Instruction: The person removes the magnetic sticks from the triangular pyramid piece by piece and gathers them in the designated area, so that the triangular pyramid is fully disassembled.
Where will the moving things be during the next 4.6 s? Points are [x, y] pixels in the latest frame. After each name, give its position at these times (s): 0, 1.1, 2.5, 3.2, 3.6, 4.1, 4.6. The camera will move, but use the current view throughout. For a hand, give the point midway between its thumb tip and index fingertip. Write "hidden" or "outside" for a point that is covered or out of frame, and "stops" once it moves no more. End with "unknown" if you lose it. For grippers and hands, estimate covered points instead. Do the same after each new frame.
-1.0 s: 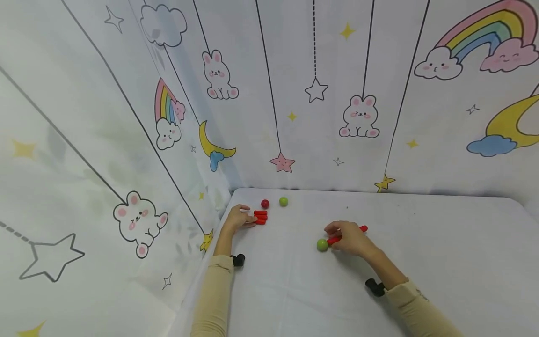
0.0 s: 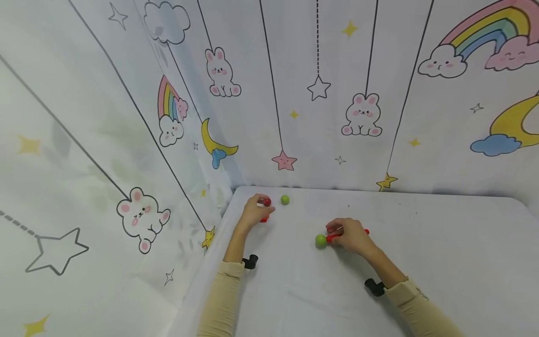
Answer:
green magnetic ball: [320, 241] [317, 238] [298, 207] [301, 200] stops
left hand: [273, 204] [318, 227] [300, 202] [303, 196] stops

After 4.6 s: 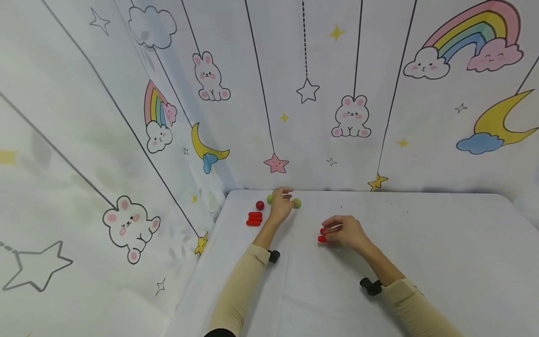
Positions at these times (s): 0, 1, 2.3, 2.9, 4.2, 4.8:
red magnetic stick: [323, 239] [326, 243] [322, 242] [304, 234] [253, 226] [251, 228]
left hand: [296, 197] [321, 232] [317, 234] [300, 227] [248, 219] [244, 220]
right hand: [327, 232] [338, 236] [334, 238] stops

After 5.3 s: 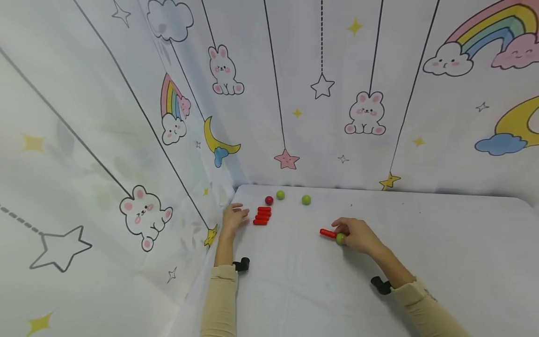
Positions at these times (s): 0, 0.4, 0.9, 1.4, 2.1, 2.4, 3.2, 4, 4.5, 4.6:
red magnetic stick: [328, 233] [327, 235] [327, 236] [332, 240] [329, 236] [328, 237] [326, 238] [303, 230] [283, 227] [276, 225]
left hand: [246, 208] [246, 204] [287, 208] [319, 218] [327, 229] [326, 229] [322, 228] [300, 222] [279, 219] [271, 217]

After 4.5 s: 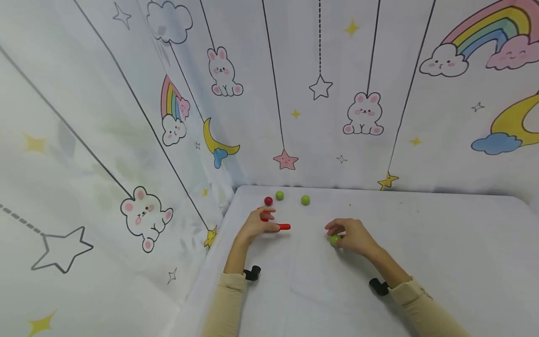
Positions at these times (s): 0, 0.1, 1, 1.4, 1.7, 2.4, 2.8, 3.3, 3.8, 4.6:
red magnetic stick: [283, 227] [276, 225] [259, 227] stops
red magnetic stick: hidden hidden [330, 229] [327, 230] [322, 233] [320, 236] [320, 238] [322, 238] [322, 241] [316, 241]
left hand: [278, 219] [271, 218] [253, 219] [251, 218] [249, 215] [292, 220] [315, 228] [322, 232] [321, 231] [313, 231]

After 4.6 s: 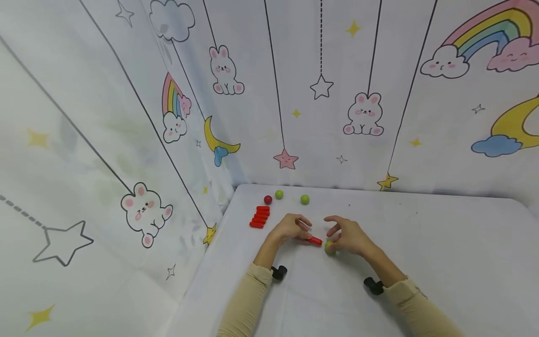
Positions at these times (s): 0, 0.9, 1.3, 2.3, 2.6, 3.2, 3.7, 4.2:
red magnetic stick: [314, 241] [268, 229] [258, 228] stops
green magnetic ball: [329, 247] [332, 247] [332, 246] [328, 235] [321, 218] [299, 197] [290, 197] [291, 201]
left hand: [312, 231] [264, 219] [253, 220] [250, 220] [250, 215] [255, 208] stops
right hand: [329, 236] [331, 238] [331, 238] [327, 229] [320, 213] [298, 194] [290, 195] [289, 199]

